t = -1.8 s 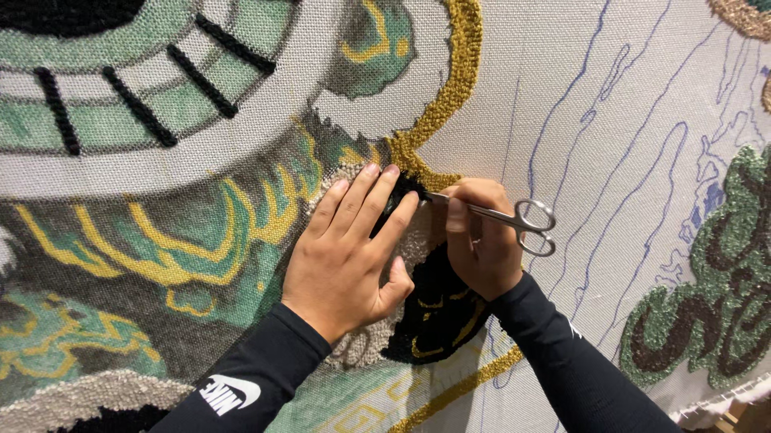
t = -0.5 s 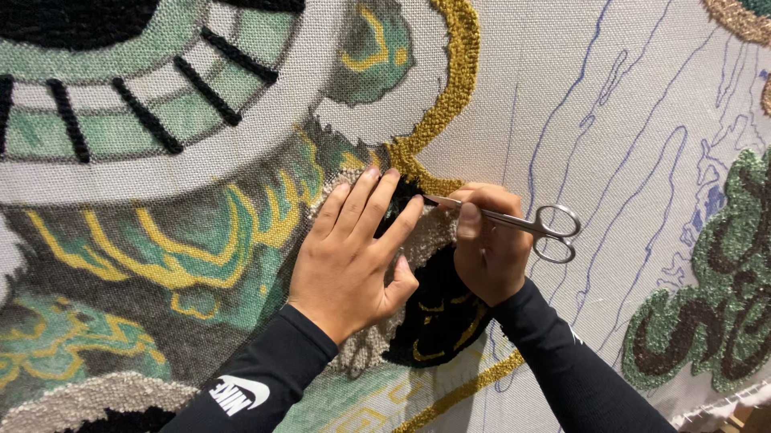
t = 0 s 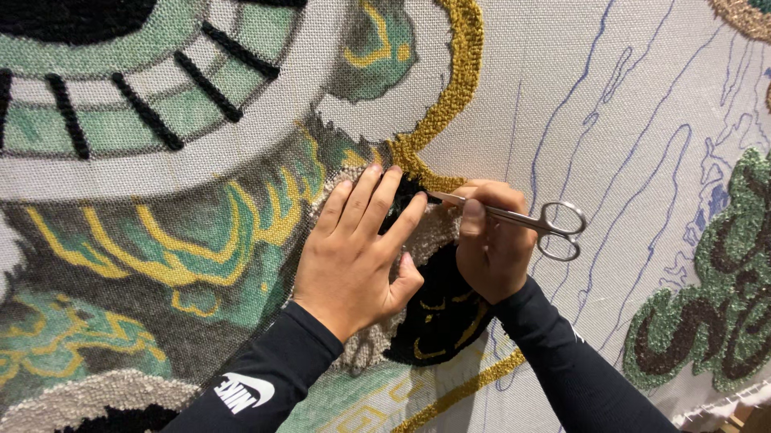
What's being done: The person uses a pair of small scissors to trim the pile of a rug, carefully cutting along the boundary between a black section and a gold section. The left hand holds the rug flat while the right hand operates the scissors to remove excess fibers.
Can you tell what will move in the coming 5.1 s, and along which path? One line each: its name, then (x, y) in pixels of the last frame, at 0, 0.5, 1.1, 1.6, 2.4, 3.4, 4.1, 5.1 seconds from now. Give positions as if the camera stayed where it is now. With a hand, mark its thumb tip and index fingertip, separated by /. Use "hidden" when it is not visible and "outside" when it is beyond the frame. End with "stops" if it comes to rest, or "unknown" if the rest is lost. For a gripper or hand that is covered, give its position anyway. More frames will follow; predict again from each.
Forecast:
small steel scissors: (518, 219) (516, 215) (506, 212) (514, 212) (521, 219) (503, 213) stops
left hand: (408, 255)/(417, 191) (407, 255)/(416, 192) (401, 261)/(415, 194) (400, 258)/(416, 191) (396, 256)/(403, 184) (398, 256)/(403, 176) stops
right hand: (469, 204)/(473, 193) (471, 200)/(472, 191) (459, 201)/(463, 191) (466, 201)/(470, 191) (474, 202)/(475, 193) (454, 200)/(458, 190) stops

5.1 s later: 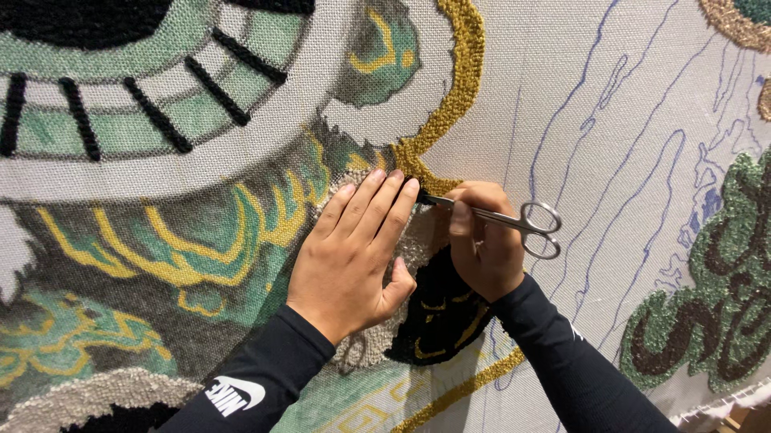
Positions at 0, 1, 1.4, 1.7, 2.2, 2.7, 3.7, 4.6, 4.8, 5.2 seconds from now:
small steel scissors: (504, 219) (506, 215) (507, 219) (518, 220) (496, 216) (522, 222) (528, 258) (551, 195) (538, 187) (520, 204)
left hand: (399, 260)/(408, 180) (400, 259)/(410, 180) (400, 260)/(410, 180) (400, 260)/(407, 181) (400, 260)/(409, 180) (400, 262)/(410, 181) (399, 271)/(384, 209) (436, 258)/(415, 192) (437, 265)/(421, 205) (436, 263)/(409, 203)
right hand: (458, 205)/(461, 196) (460, 203)/(463, 194) (462, 206)/(468, 197) (475, 206)/(478, 199) (453, 204)/(456, 196) (474, 206)/(476, 199) (516, 251)/(503, 240) (522, 197)/(516, 183) (495, 194)/(503, 178) (470, 205)/(477, 187)

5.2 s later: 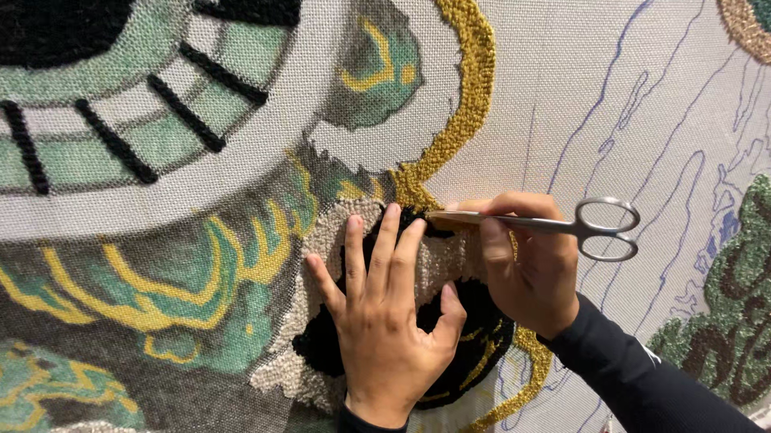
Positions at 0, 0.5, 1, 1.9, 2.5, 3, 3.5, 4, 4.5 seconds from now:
small steel scissors: (542, 224) (524, 232) (541, 236) (531, 233) (495, 234) (499, 226) (508, 225) (516, 229) (520, 230)
left hand: (449, 289)/(417, 224) (449, 289)/(412, 222) (445, 287)/(406, 218) (444, 291)/(403, 217) (441, 295)/(407, 218) (441, 295)/(418, 220) (443, 297)/(416, 223) (441, 292)/(409, 220) (442, 290)/(406, 220)
right hand: (485, 224)/(493, 206) (470, 228)/(477, 208) (483, 221)/(496, 209) (479, 223)/(485, 207) (452, 224)/(456, 217) (449, 220)/(457, 205) (456, 217)/(464, 203) (463, 221)/(470, 204) (467, 223)/(471, 207)

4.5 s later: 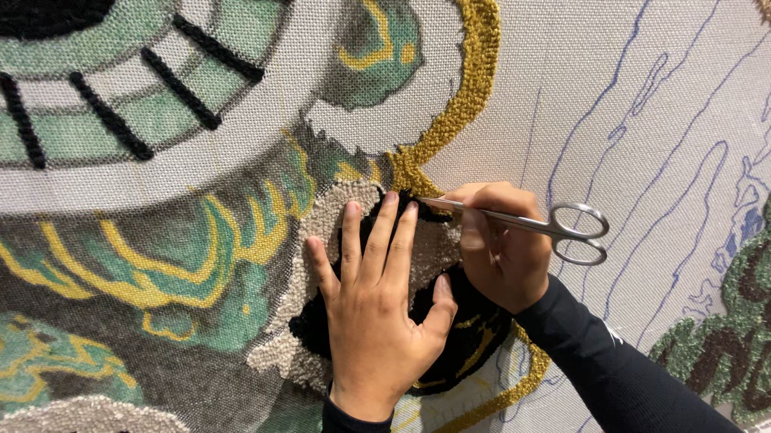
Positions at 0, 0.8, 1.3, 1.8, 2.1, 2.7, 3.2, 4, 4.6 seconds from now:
small steel scissors: (525, 223) (520, 221) (521, 222) (526, 220) (496, 222) (504, 222) (509, 218) (515, 216) (535, 223)
left hand: (444, 283)/(408, 210) (442, 281)/(406, 211) (441, 282)/(405, 209) (443, 283)/(404, 209) (440, 291)/(405, 210) (439, 288)/(418, 214) (443, 290)/(410, 211) (440, 294)/(412, 216) (439, 296)/(426, 224)
right hand: (471, 215)/(476, 198) (466, 214)/(472, 197) (464, 216)/(473, 197) (470, 210)/(476, 195) (453, 214)/(455, 199) (454, 216)/(458, 202) (460, 217)/(463, 199) (462, 211)/(466, 194) (480, 213)/(486, 198)

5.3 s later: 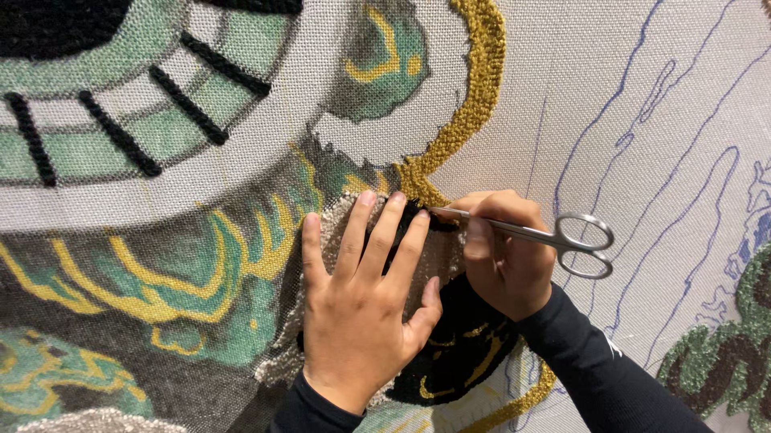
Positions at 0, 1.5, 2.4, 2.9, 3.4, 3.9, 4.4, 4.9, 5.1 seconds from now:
small steel scissors: (532, 233) (526, 227) (551, 245) (519, 244) (546, 248) (542, 250) (552, 254) (530, 248) (533, 243)
right hand: (476, 222)/(480, 206) (469, 217)/(473, 201) (495, 231)/(501, 217) (466, 231)/(473, 220) (488, 231)/(492, 218) (486, 235)/(494, 224) (493, 235)/(503, 225) (473, 234)/(480, 223) (473, 230)/(479, 216)

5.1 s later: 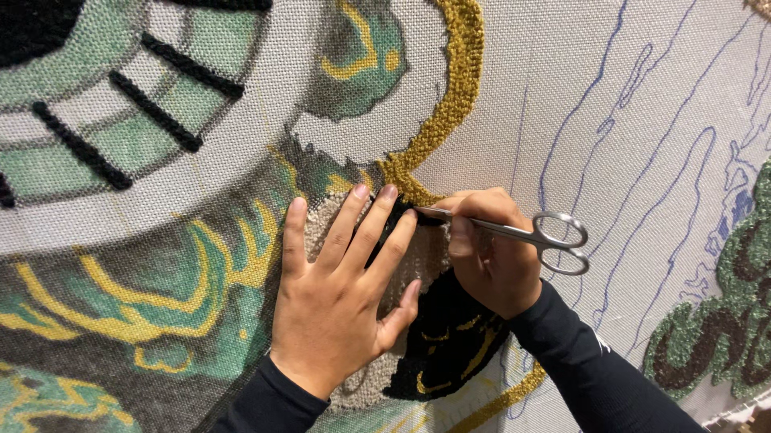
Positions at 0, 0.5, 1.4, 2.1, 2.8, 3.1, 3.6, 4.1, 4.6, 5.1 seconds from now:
small steel scissors: (512, 232) (524, 235) (520, 234) (508, 235) (540, 241) (524, 236) (528, 237) (533, 240) (521, 242) (531, 247)
left hand: (419, 284)/(409, 216) (418, 284)/(409, 215) (418, 284)/(409, 215) (420, 288)/(408, 217) (419, 292)/(409, 229) (420, 292)/(410, 229) (422, 288)/(410, 218) (420, 291)/(412, 228) (416, 296)/(403, 237) (403, 237)/(398, 218)
right hand: (453, 222)/(458, 207) (465, 222)/(471, 210) (464, 223)/(469, 208) (453, 222)/(458, 207) (481, 223)/(486, 214) (465, 223)/(466, 212) (471, 224)/(478, 211) (469, 221)/(477, 212) (463, 226)/(467, 217) (469, 228)/(475, 219)

